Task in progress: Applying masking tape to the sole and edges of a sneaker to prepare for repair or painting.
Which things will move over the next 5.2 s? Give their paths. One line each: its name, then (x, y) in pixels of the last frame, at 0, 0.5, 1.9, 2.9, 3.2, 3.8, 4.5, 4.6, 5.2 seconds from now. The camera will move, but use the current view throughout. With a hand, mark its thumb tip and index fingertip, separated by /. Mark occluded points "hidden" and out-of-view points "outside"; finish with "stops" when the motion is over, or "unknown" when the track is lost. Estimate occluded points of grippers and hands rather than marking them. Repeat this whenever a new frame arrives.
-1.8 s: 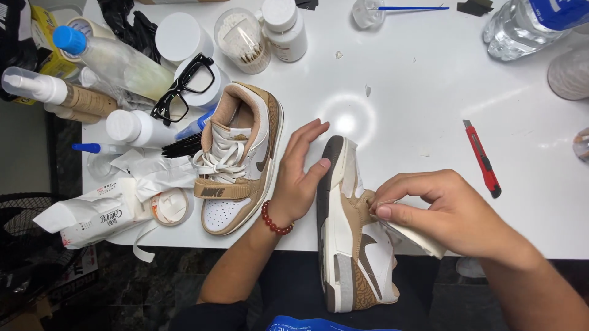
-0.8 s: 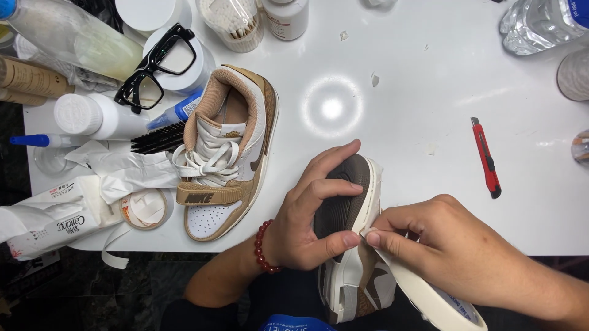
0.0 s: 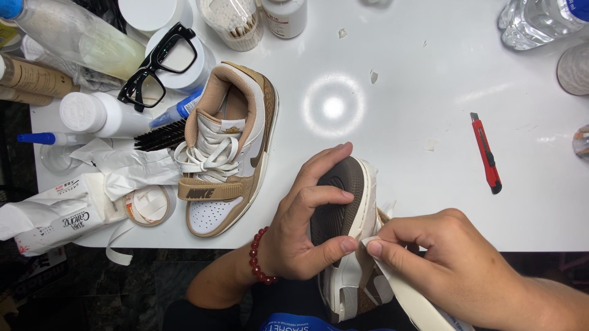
tan and white Nike sneaker: (355, 234) (345, 235) (336, 232) (328, 218) (325, 220) (319, 213) stops
roll of cream masking tape: (421, 299) (392, 289) (373, 287) (342, 275) (369, 287) (367, 279) (354, 277) stops
left hand: (353, 244)/(344, 198) (334, 215)/(334, 191) (339, 223)/(331, 219) (321, 202)/(313, 203) (313, 208)/(304, 208) (316, 189)/(307, 187) (317, 190)/(309, 187) (317, 191)/(307, 187) (307, 183)/(309, 179)
right hand: (364, 248)/(379, 268) (375, 241)/(366, 228) (349, 229)/(345, 223) (351, 252)/(342, 216) (360, 257)/(333, 225) (369, 259)/(337, 214) (367, 255)/(333, 211) (369, 256)/(332, 208) (370, 256)/(334, 216)

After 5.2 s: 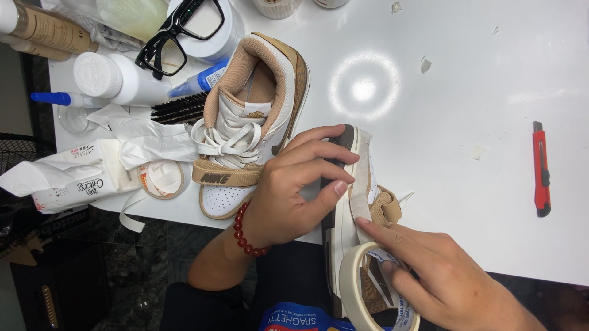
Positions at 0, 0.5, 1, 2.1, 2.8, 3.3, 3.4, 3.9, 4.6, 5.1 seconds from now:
tan and white Nike sneaker: (358, 219) (358, 221) (357, 221) (359, 221) (359, 220) (361, 223) (365, 224) (376, 225) stops
roll of cream masking tape: (379, 291) (383, 295) (379, 294) (367, 291) (366, 289) (368, 288) (374, 293) (381, 300) stops
left hand: (344, 186)/(347, 181) (354, 197)/(345, 193) (354, 194)/(344, 194) (353, 193)/(344, 195) (344, 196)/(340, 124) (346, 216)/(342, 147) (354, 225)/(346, 152) (362, 240)/(367, 158) stops
right hand: (398, 268)/(363, 219) (395, 276)/(362, 223) (394, 274)/(359, 221) (389, 272)/(353, 221) (389, 271)/(354, 219) (379, 276)/(370, 223) (383, 280)/(385, 215) (370, 229)/(393, 166) (372, 233)/(396, 170) (379, 241)/(387, 235)

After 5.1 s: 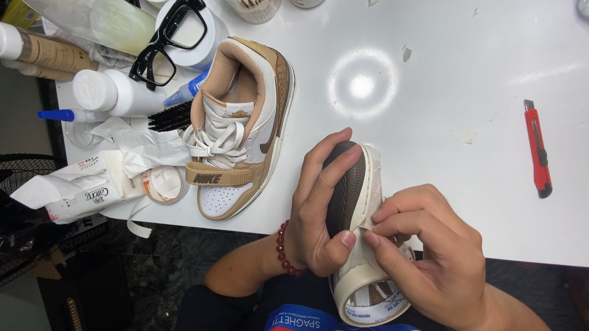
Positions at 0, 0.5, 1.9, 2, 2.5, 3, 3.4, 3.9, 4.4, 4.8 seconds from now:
tan and white Nike sneaker: (363, 219) (362, 218) (360, 219) (360, 218) (362, 219) (363, 222) (364, 221) (363, 220) (353, 223) (351, 226)
left hand: (349, 233)/(348, 153) (349, 231)/(349, 146) (351, 230)/(348, 149) (352, 229)/(345, 154) (353, 238)/(348, 151) (357, 242)/(351, 156) (357, 239)/(351, 153) (356, 237)/(350, 157) (341, 221)/(333, 152) (337, 213)/(327, 143)
right hand: (371, 234)/(377, 227) (375, 236)/(377, 210) (370, 230)/(377, 209) (368, 230)/(377, 207) (367, 229)/(384, 173) (386, 225)/(399, 149) (372, 227)/(399, 146) (370, 234)/(405, 148) (399, 278)/(418, 252) (373, 326)/(377, 313)

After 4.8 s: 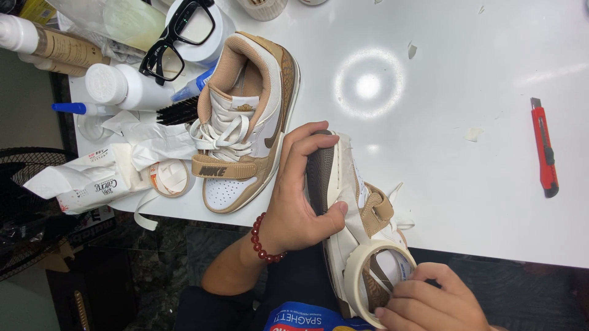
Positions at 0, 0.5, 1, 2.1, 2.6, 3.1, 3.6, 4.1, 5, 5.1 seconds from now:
tan and white Nike sneaker: (352, 219) (357, 223) (359, 221) (364, 185) (383, 150) (377, 130) (368, 133) (367, 130) stops
roll of cream masking tape: (382, 283) (405, 291) (425, 296) (445, 279) (407, 233) (410, 214) (401, 216) (395, 216) stops
left hand: (339, 206)/(330, 138) (344, 205)/(333, 140) (351, 210)/(340, 144) (366, 207)/(360, 128) (384, 183)/(388, 105) (379, 182)/(331, 68) (373, 195)/(339, 81) (373, 194)/(341, 78) (372, 193)/(339, 79) (368, 188)/(337, 77)
right hand: (374, 320)/(378, 308) (424, 312)/(423, 269) (391, 276)/(377, 228) (406, 251)/(397, 214) (393, 191)/(398, 188) (391, 172)/(405, 169) (386, 171)/(401, 168) (385, 170)/(394, 166) (382, 172)/(404, 166) (385, 172)/(403, 164)

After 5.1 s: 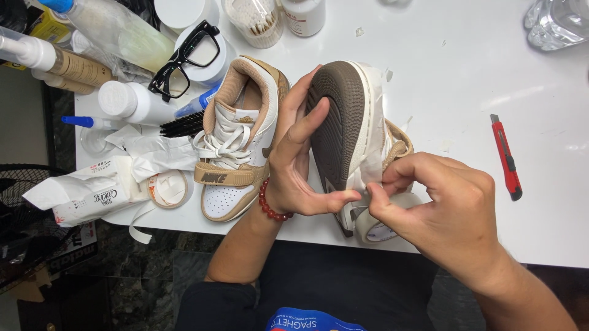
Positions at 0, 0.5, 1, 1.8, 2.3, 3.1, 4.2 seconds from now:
left hand: (359, 200)/(331, 103) (351, 187)/(328, 96) (358, 189)/(326, 101) (348, 183)/(306, 97) (353, 185)/(312, 97) (348, 179)/(310, 94) (357, 181)/(324, 92)
right hand: (373, 185)/(388, 178) (370, 185)/(384, 175) (372, 191)/(377, 181) (369, 192)/(378, 177) (366, 185)/(377, 182) (366, 185)/(376, 178) (376, 180)/(390, 159)

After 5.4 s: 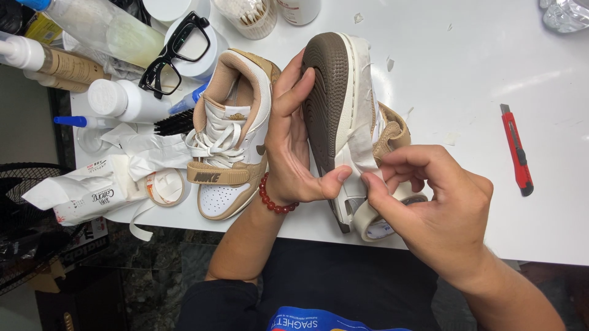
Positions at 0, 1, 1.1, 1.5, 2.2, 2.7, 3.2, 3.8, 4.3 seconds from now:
tan and white Nike sneaker: (348, 127) (346, 128) (346, 129) (346, 130) (348, 132) (352, 142) (351, 150) (352, 146) (349, 138)
roll of cream masking tape: (385, 217) (382, 217) (380, 217) (378, 218) (375, 221) (373, 228) (375, 231) (377, 232) (381, 221)
left hand: (349, 170)/(311, 80) (348, 169)/(306, 77) (346, 171)/(304, 79) (358, 167)/(300, 72) (340, 170)/(303, 75) (346, 197)/(315, 91) (350, 212)/(322, 112) (348, 191)/(319, 94) (340, 171)/(305, 75)
right hand: (369, 174)/(389, 153) (368, 176)/(388, 160) (369, 175)/(392, 158) (365, 178)/(385, 162) (363, 170)/(383, 163) (360, 174)/(385, 177) (364, 169)/(384, 170) (361, 185)/(391, 173) (373, 183)/(395, 174)

